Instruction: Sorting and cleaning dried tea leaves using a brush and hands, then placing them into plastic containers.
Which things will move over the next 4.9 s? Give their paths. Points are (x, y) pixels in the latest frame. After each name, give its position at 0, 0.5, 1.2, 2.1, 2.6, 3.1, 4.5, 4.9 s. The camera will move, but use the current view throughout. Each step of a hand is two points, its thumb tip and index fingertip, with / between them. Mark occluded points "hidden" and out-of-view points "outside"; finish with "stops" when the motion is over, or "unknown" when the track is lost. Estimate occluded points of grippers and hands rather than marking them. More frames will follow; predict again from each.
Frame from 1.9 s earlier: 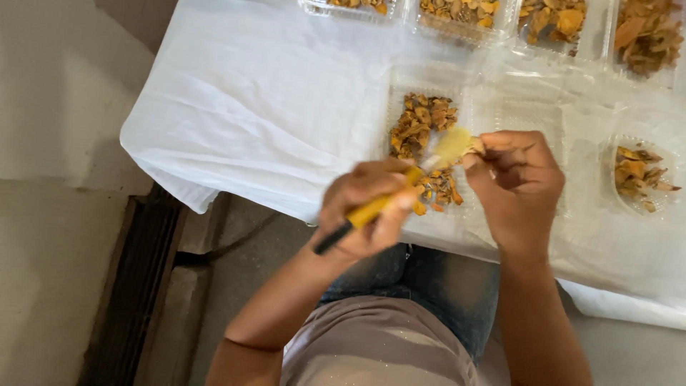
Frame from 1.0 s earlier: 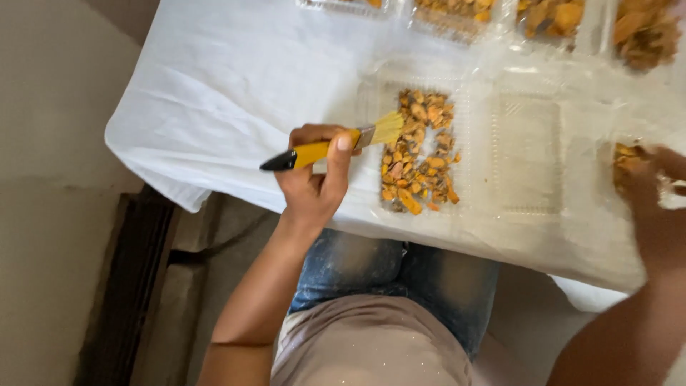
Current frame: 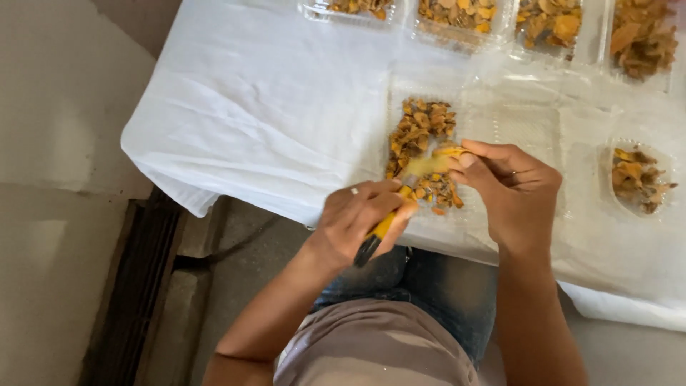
yellow paintbrush with black tip: (397, 209) (423, 191) (350, 160) (388, 190) (377, 186) (336, 157) (384, 175) (340, 158)
orange dried leaf piece: hidden hidden hidden (448, 159) (609, 151) hidden hidden hidden
left hand: (412, 217)/(407, 204) (433, 217)/(423, 202) (355, 163)/(349, 152) (401, 189)/(392, 188) (392, 191)/(386, 182) (341, 155)/(339, 148) (388, 172)/(387, 173) (346, 155)/(349, 151)
right hand: (466, 157)/(466, 145) (462, 165)/(468, 151) (556, 164)/(553, 159) (452, 162)/(458, 150) (594, 154)/(604, 151) (527, 149)/(527, 136) (462, 167)/(468, 161) (649, 164)/(649, 174)

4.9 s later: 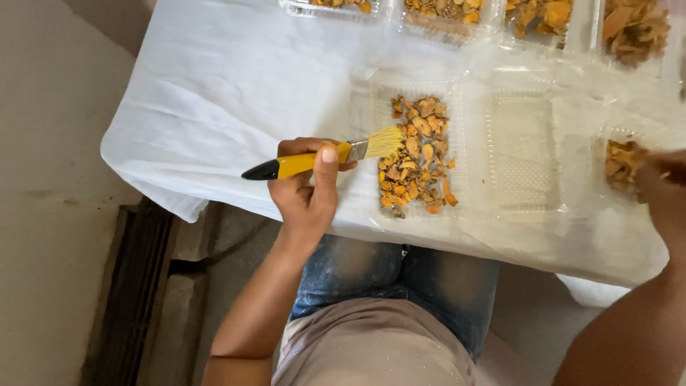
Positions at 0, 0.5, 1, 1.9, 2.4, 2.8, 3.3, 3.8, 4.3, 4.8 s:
yellow paintbrush with black tip: (324, 159) (321, 159) (318, 164) (326, 157) (326, 155) (358, 172) (359, 170) (341, 158) (337, 159) (364, 172)
orange dried leaf piece: hidden hidden hidden hidden hidden (460, 154) (551, 148) hidden hidden hidden
orange dried leaf piece: hidden hidden hidden hidden hidden hidden hidden hidden (432, 144) (462, 157)
left hand: (329, 155)/(333, 151) (323, 156)/(328, 152) (310, 162)/(315, 152) (333, 157)/(331, 144) (330, 154)/(335, 145) (340, 169)/(348, 172) (369, 172)/(366, 163) (342, 154)/(349, 153) (336, 154)/(342, 150) (372, 169)/(373, 162)
right hand: (639, 147)/(638, 156) (424, 132)/(426, 117) (442, 158)/(438, 137) (644, 173)/(652, 168) (410, 170)/(414, 155) (460, 168)/(460, 144) (554, 155)/(562, 140) (556, 143)/(568, 133) (441, 150)/(439, 139) (472, 164)/(473, 145)

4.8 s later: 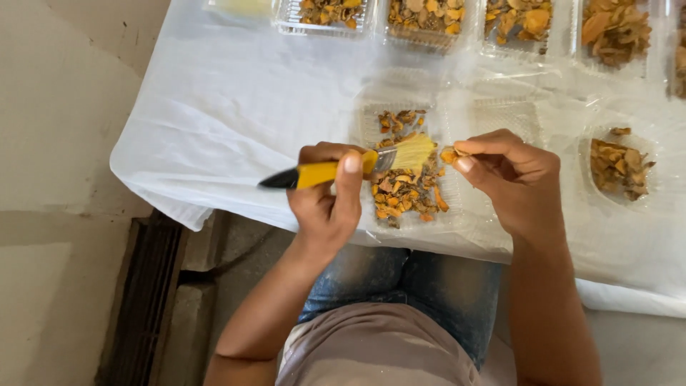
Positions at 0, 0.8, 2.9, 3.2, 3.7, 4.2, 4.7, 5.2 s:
yellow paintbrush with black tip: (349, 167) (334, 155) (325, 164) (305, 162) (306, 165) (305, 163) (371, 178) (372, 185)
yellow dried leaf piece: hidden hidden hidden hidden hidden hidden (436, 149) (449, 139)
left hand: (356, 164)/(359, 159) (339, 155)/(342, 149) (332, 163)/(327, 153) (303, 167)/(301, 156) (306, 166)/(304, 154) (302, 163)/(302, 154) (376, 179)/(368, 169) (393, 183)/(387, 181)
right hand: (460, 161)/(461, 143) (650, 146)/(651, 135) unknown

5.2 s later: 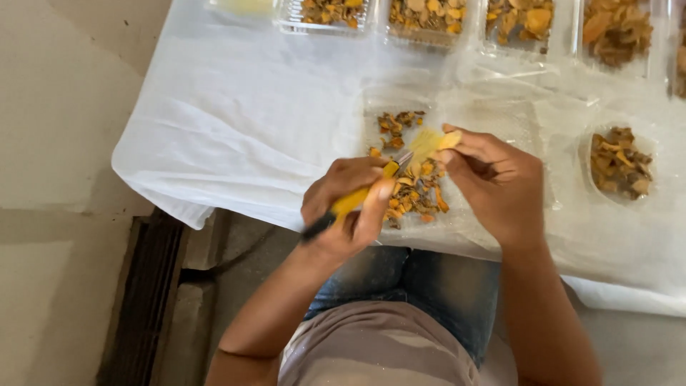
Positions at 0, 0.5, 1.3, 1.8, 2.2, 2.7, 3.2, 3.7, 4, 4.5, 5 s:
yellow paintbrush with black tip: (373, 186) (329, 176) (366, 195) (382, 199) (331, 165) (326, 167) (360, 181) (358, 185) (335, 177) (331, 160) (326, 167)
orange dried leaf piece: hidden hidden (440, 155) (468, 151) hidden hidden hidden hidden hidden hidden hidden
left hand: (394, 183)/(387, 181) (338, 171)/(332, 164) (361, 208)/(359, 192) (398, 198)/(393, 188) (334, 166)/(331, 154) (328, 164)/(330, 156) (362, 184)/(355, 171) (379, 184)/(378, 177) (347, 174)/(341, 169) (337, 155)/(335, 150) (332, 165)/(330, 157)
right hand: (447, 157)/(448, 138) (655, 164)/(650, 143) (437, 164)/(443, 149) (486, 155)/(490, 148) (645, 167)/(642, 157) (435, 155)/(427, 147) (443, 158)/(441, 146) (450, 151)/(448, 136) (645, 137)/(652, 124) (526, 162)/(524, 160) (443, 175)/(436, 170)

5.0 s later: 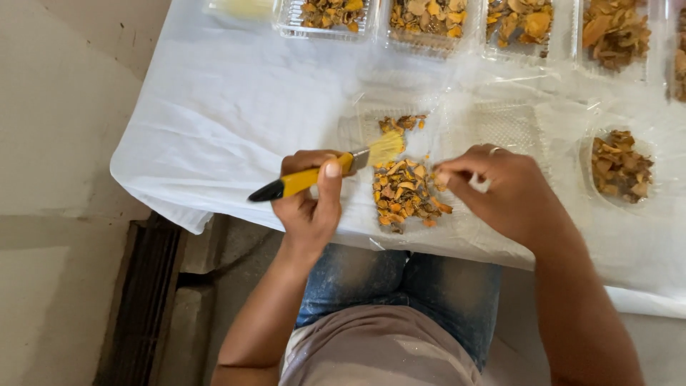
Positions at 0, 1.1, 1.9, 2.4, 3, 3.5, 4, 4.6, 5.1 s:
yellow paintbrush with black tip: (328, 170) (332, 175) (325, 184) (363, 198) (335, 180) (313, 182) (355, 203) (333, 179) (316, 180)
orange dried leaf piece: hidden hidden (422, 161) (450, 157) hidden hidden hidden hidden hidden
left hand: (334, 168)/(331, 160) (341, 173)/(335, 164) (333, 185)/(326, 174) (371, 196)/(367, 195) (344, 181)/(338, 169) (319, 183)/(312, 171) (365, 203)/(359, 199) (342, 177)/(336, 170) (324, 175)/(322, 174)
right hand: (444, 177)/(436, 171) (648, 155)/(656, 166) (425, 170)/(422, 155) (442, 166)/(440, 155) (604, 159)/(614, 144) (423, 177)/(421, 183) (431, 166)/(432, 157) (628, 168)/(635, 187) (422, 159)/(421, 161)

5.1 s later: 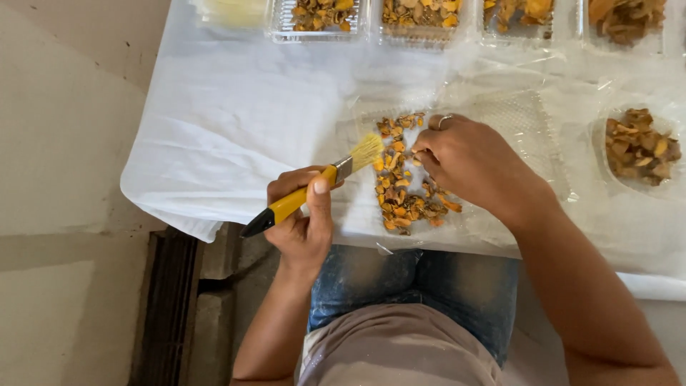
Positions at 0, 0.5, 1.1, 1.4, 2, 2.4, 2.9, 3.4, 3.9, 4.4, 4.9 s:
yellow paintbrush with black tip: (314, 186) (345, 195) (330, 181) (332, 181) (330, 197) (357, 200) (326, 175) (329, 175) (305, 171) (338, 189) (377, 184)
orange dried leaf piece: hidden hidden hidden hidden (422, 167) (430, 162) (493, 139) hidden hidden hidden hidden
orange dried leaf piece: hidden hidden hidden hidden hidden hidden hidden hidden hidden (426, 164) (450, 149)
left hand: (321, 180)/(319, 179) (357, 186)/(351, 187) (339, 179)/(333, 168) (339, 181)/(332, 171) (335, 192)/(335, 191) (360, 197)/(356, 195) (335, 173)/(331, 167) (335, 174)/(328, 164) (308, 167)/(308, 162) (348, 183)/(348, 181) (379, 183)/(376, 186)
right hand: (424, 155)/(423, 156) (441, 155)/(434, 151) outside/(681, 128) (536, 162)/(539, 161) (432, 177)/(430, 160) (436, 165)/(437, 144) (501, 148)/(501, 127) unknown

